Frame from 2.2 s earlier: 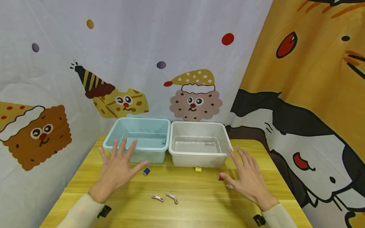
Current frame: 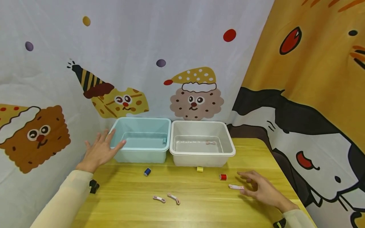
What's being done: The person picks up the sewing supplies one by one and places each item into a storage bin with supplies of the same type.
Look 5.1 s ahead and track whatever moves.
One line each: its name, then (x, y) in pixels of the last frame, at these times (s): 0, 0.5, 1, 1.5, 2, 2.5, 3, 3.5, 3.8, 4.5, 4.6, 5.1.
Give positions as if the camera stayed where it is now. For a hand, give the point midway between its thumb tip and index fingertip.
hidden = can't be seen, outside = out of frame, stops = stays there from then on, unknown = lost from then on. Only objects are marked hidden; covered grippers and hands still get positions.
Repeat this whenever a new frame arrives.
pink thread skein with white label: (236, 187) (236, 187) (236, 187) (236, 188) (236, 188) (237, 188) (234, 183) (232, 176) (229, 171) (222, 152) (221, 150) (215, 141)
right hand: (239, 183) (239, 188) (239, 191) (239, 190) (239, 190) (239, 189) (238, 185) (236, 178) (234, 173) (227, 155) (225, 152) (220, 143)

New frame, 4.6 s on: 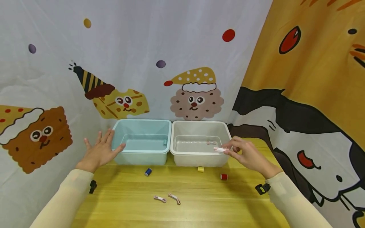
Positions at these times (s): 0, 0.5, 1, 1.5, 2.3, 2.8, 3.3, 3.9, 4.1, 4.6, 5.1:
pink thread skein with white label: (221, 149) (215, 140) (210, 133) (205, 130) (200, 127) (202, 142) stops
right hand: (225, 152) (220, 143) (214, 135) (208, 132) (202, 128) (206, 126) (209, 126) (211, 133) (212, 138) (216, 147) (219, 159)

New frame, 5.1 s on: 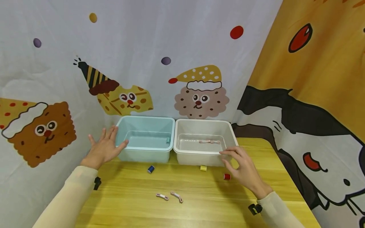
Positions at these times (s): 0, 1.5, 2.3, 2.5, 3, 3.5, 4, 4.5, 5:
red thread spool: (227, 177) (226, 176) (227, 177) (227, 177) (227, 177) (228, 177) (228, 173) (226, 171) (219, 167)
right hand: (223, 159) (226, 178) (225, 179) (225, 179) (226, 179) (227, 179) (228, 177) (225, 174) (218, 170)

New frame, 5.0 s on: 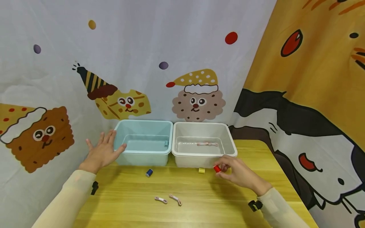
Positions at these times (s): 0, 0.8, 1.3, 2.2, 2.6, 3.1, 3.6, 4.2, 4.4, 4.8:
red thread spool: (217, 168) (204, 161) (198, 154) (188, 143) (180, 138) (171, 132) (164, 126) (159, 121) (156, 121) (155, 120)
right hand: (216, 172) (204, 165) (197, 159) (186, 146) (178, 141) (169, 134) (162, 129) (156, 124) (154, 124) (153, 123)

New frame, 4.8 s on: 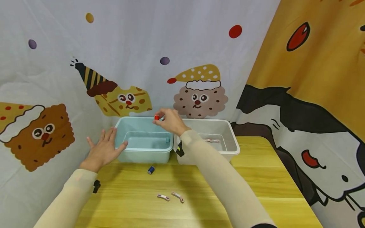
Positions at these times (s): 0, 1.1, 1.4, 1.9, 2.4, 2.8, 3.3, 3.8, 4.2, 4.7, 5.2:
red thread spool: (157, 118) (161, 140) stops
right hand: (154, 120) (161, 117) (164, 118) (170, 125) (174, 137) (178, 154) (179, 172) (178, 187) (178, 194) (178, 197) (176, 199)

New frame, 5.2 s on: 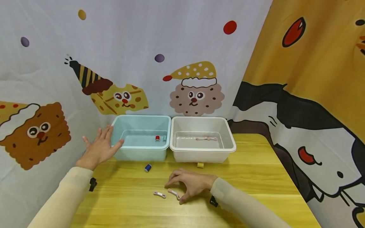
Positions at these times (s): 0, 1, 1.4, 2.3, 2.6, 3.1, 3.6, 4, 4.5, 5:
curved pink thread skein with white label: (174, 193) (175, 192) (176, 191) (177, 185) (178, 184) (182, 180) (183, 174) (184, 170) (185, 167) (185, 163)
right hand: (173, 197) (173, 198) (173, 197) (175, 190) (176, 188) (179, 185) (180, 179) (181, 175) (181, 172) (182, 169)

